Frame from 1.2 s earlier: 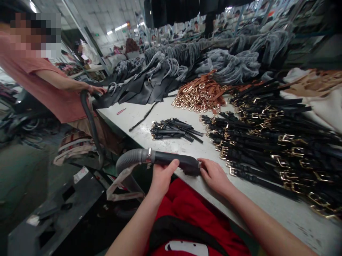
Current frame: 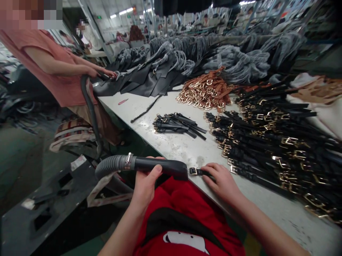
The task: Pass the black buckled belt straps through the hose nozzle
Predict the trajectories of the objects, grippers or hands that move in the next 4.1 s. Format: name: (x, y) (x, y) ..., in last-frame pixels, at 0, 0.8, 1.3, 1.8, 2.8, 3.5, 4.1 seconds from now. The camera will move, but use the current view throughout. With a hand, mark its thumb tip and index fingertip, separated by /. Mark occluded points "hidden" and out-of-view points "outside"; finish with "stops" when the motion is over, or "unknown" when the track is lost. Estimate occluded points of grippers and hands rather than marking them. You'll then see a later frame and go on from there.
black hose nozzle: (160, 166) (153, 170) (183, 161) (181, 159) (189, 159) (193, 159) (152, 162)
black buckled strap: (206, 174) (205, 172) (210, 173) (209, 172) (210, 171) (213, 173) (208, 173)
left hand: (160, 164)/(155, 160) (149, 167)/(145, 160) (186, 162)/(181, 157) (185, 160)/(180, 155) (188, 158)/(184, 154) (192, 160)/(189, 155) (151, 161)/(146, 155)
right hand: (205, 176)/(202, 170) (195, 176)/(199, 167) (209, 174)/(204, 169) (209, 174)/(205, 169) (209, 174)/(207, 167) (210, 175)/(207, 166) (206, 174)/(205, 170)

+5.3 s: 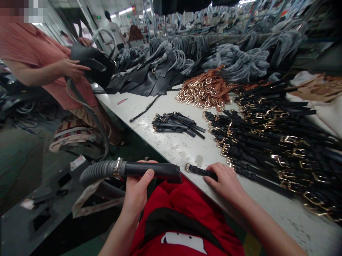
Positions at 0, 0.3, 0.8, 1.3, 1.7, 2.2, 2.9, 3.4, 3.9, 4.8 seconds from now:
black hose nozzle: (151, 170) (148, 170) (144, 168) (131, 163) (133, 162) (157, 150) (148, 153) (141, 166) (159, 154) (174, 150)
black buckled strap: (206, 173) (223, 172) (236, 154) hidden hidden hidden hidden hidden hidden hidden
black buckled strap: hidden hidden hidden (165, 130) (185, 158) (190, 157) (187, 158) (191, 163) (193, 163) (195, 159)
left hand: (151, 169)/(148, 164) (148, 167)/(142, 162) (142, 165)/(139, 162) (128, 158)/(125, 158) (132, 160)/(128, 158) (160, 149)/(157, 146) (147, 151)/(144, 149) (137, 164)/(133, 159) (159, 153)/(155, 150) (173, 148)/(170, 146)
right hand: (205, 175)/(206, 172) (228, 176)/(220, 168) (238, 158)/(230, 148) (167, 134)/(164, 132) (186, 159)/(184, 158) (190, 157)/(187, 153) (189, 157)/(187, 156) (192, 165)/(191, 163) (192, 164)/(190, 162) (195, 163)/(191, 155)

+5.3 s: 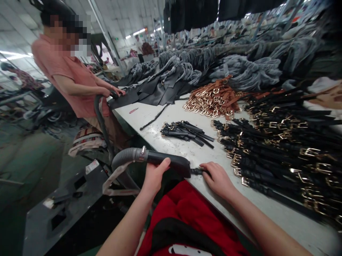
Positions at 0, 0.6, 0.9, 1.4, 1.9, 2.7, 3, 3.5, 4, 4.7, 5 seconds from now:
black hose nozzle: (168, 161) (158, 167) (153, 170) (144, 166) (137, 169) (166, 159) (157, 160) (155, 163) (154, 163) (159, 156) (147, 164)
black buckled strap: (203, 171) (220, 167) (266, 155) hidden hidden hidden hidden hidden hidden hidden hidden
black buckled strap: hidden hidden hidden (175, 135) (192, 158) (193, 160) (192, 164) (194, 165) (192, 164) (193, 164) (194, 166)
left hand: (169, 159)/(167, 157) (156, 162)/(155, 160) (148, 165)/(148, 162) (137, 160)/(137, 162) (131, 165)/(132, 164) (166, 159)/(161, 155) (157, 157)/(153, 155) (150, 161)/(148, 160) (154, 160)/(151, 158) (159, 152)/(156, 151) (141, 160)/(138, 158)
right hand: (204, 173)/(200, 168) (223, 168)/(221, 167) (266, 152)/(264, 153) (178, 137)/(175, 134) (196, 158)/(195, 159) (194, 162)/(191, 161) (193, 162)/(191, 161) (186, 168)/(183, 162) (195, 164)/(191, 162) (195, 164)/(191, 161) (194, 168)/(193, 167)

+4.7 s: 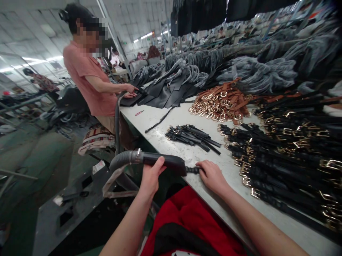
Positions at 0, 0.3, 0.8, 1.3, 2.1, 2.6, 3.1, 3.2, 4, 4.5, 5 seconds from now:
black hose nozzle: (164, 161) (152, 169) (168, 171) (152, 170) (141, 164) (142, 168) (148, 168) (149, 168) (177, 150) (171, 150) (174, 146)
black buckled strap: (198, 170) (200, 173) (203, 179) (200, 178) (208, 180) stops
black buckled strap: hidden hidden hidden hidden (182, 139) (198, 159) (197, 160) (198, 160) stops
left hand: (164, 158)/(161, 156) (146, 165)/(144, 162) (170, 169)/(166, 165) (147, 166)/(146, 164) (133, 161)/(135, 160) (135, 165)/(136, 163) (142, 164)/(142, 162) (142, 163)/(142, 162) (175, 149)/(174, 146) (173, 147)/(171, 145) (174, 144)/(171, 143)
right hand: (201, 170)/(197, 167) (199, 174)/(199, 173) (203, 179)/(200, 176) (202, 179)/(199, 176) (184, 137)/(183, 136) (194, 160)/(191, 156) (184, 159)/(187, 158) (184, 161)/(186, 158) (198, 163)/(195, 159) (199, 161)/(195, 155) (199, 162)/(195, 154)

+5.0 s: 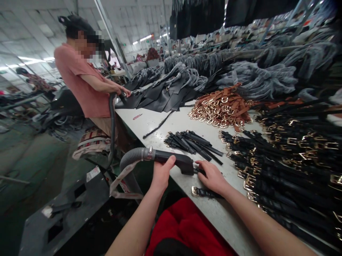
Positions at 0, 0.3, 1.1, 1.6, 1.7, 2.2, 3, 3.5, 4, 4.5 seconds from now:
black hose nozzle: (174, 159) (164, 162) (171, 172) (186, 169) (179, 168) (170, 171) (142, 181) (137, 182) (145, 180) (163, 162)
black buckled strap: (201, 171) (198, 172) (202, 175) (206, 173) (201, 174) (201, 175) (203, 186) stops
black buckled strap: hidden hidden hidden hidden hidden hidden (193, 156) (190, 153) (195, 170) (196, 166)
left hand: (174, 157)/(171, 155) (164, 159)/(162, 157) (170, 170)/(167, 166) (184, 169)/(181, 165) (183, 167)/(180, 163) (167, 168)/(165, 165) (135, 177)/(136, 174) (130, 179)/(131, 176) (138, 176)/(139, 172) (162, 160)/(160, 158)
right hand: (200, 174)/(195, 165) (200, 175)/(195, 168) (200, 175)/(198, 174) (203, 173)/(200, 169) (203, 173)/(200, 168) (203, 173)/(200, 170) (192, 157)/(191, 154) (196, 156)/(192, 153) (187, 172)/(186, 165) (194, 169)/(191, 164)

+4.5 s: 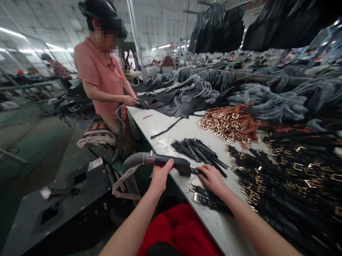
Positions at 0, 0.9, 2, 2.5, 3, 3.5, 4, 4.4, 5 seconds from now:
black hose nozzle: (172, 162) (177, 161) (151, 176) (178, 171) (185, 167) (167, 171) (170, 169) (180, 166) (153, 181)
black buckled strap: (201, 173) (201, 173) (201, 180) (201, 178) (203, 176) (201, 178) (202, 175) (206, 175) (208, 176)
left hand: (172, 159)/(170, 158) (181, 160)/(178, 157) (146, 173)/(147, 170) (178, 170)/(175, 166) (187, 166)/(183, 163) (166, 168)/(163, 165) (167, 165)/(164, 164) (178, 163)/(175, 160) (149, 178)/(146, 174)
right hand: (199, 175)/(196, 169) (203, 173)/(200, 173) (202, 181)/(202, 179) (201, 178)/(199, 177) (202, 177)/(201, 174) (202, 177)/(201, 175) (201, 177)/(200, 174) (201, 178)/(201, 173) (210, 184)/(211, 178)

